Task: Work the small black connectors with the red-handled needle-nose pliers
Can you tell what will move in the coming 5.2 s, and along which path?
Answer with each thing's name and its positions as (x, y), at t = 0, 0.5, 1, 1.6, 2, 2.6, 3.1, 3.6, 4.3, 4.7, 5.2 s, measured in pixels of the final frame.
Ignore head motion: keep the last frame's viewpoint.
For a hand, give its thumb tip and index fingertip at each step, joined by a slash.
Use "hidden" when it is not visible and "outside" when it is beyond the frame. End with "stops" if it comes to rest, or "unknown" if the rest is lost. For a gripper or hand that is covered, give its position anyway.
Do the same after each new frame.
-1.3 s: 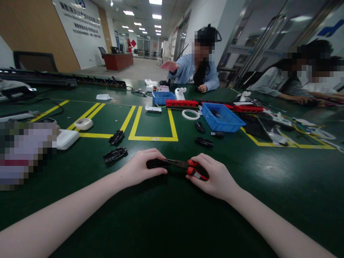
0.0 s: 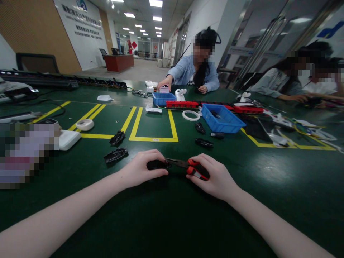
left hand: (167, 171)/(166, 166) (167, 171)/(167, 165) (166, 172)/(168, 165) (167, 176)/(168, 169) (167, 176)/(168, 169) (167, 177)/(168, 169) (167, 177)/(167, 170) (167, 178)/(167, 169) (166, 172)/(167, 164) (165, 170)/(164, 161) (162, 166)/(165, 161)
right hand: (189, 174)/(189, 163) (189, 176)/(188, 163) (188, 177)/(188, 165) (189, 179)/(188, 166) (189, 179)/(187, 166) (189, 180)/(188, 166) (189, 178)/(188, 165) (190, 178)/(188, 165) (194, 173)/(193, 158) (200, 171)/(195, 156) (200, 174)/(191, 161)

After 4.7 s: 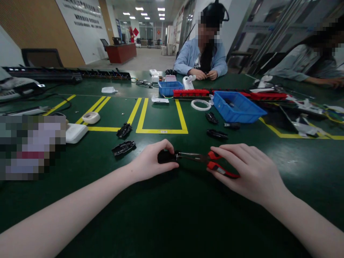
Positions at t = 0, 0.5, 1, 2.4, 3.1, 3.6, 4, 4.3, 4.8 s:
red-handled needle-nose pliers: (209, 161) (206, 166) (201, 174) (196, 178) (192, 176) (208, 179) (204, 181) (202, 183) (203, 184)
left hand: (177, 164)/(174, 155) (173, 160)/(176, 155) (175, 157)/(179, 155) (172, 158)/(176, 152) (172, 158)/(176, 156) (174, 158)/(175, 156) (177, 161)/(179, 158) (178, 163)/(182, 160) (178, 164)/(183, 160)
right hand: (216, 166)/(210, 149) (215, 168)/(205, 154) (209, 178)/(201, 162) (209, 178)/(197, 163) (202, 176)/(193, 162) (219, 182)/(211, 167) (216, 183)/(206, 168) (213, 185)/(202, 169) (212, 189)/(202, 170)

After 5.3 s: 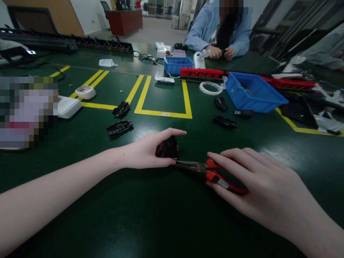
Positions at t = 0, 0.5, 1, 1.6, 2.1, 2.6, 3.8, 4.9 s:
red-handled needle-nose pliers: (208, 170) (213, 162) (211, 163) (216, 155) (211, 154) (210, 152) (205, 153) (209, 150)
small black connector: (167, 148) (168, 151) (169, 151) (169, 151) (163, 137) (166, 143) stops
left hand: (175, 163)/(188, 133) (177, 163)/(184, 149) (179, 158)/(182, 151) (171, 151)/(188, 141) (172, 138)/(172, 136) (174, 147)/(180, 140) (173, 150)/(180, 145) (173, 148)/(181, 142)
right hand: (219, 175)/(211, 156) (222, 169)/(217, 151) (223, 168)/(218, 150) (224, 161)/(223, 143) (216, 161)/(214, 141) (211, 158)/(210, 139) (209, 160)/(208, 145) (211, 157)/(211, 142)

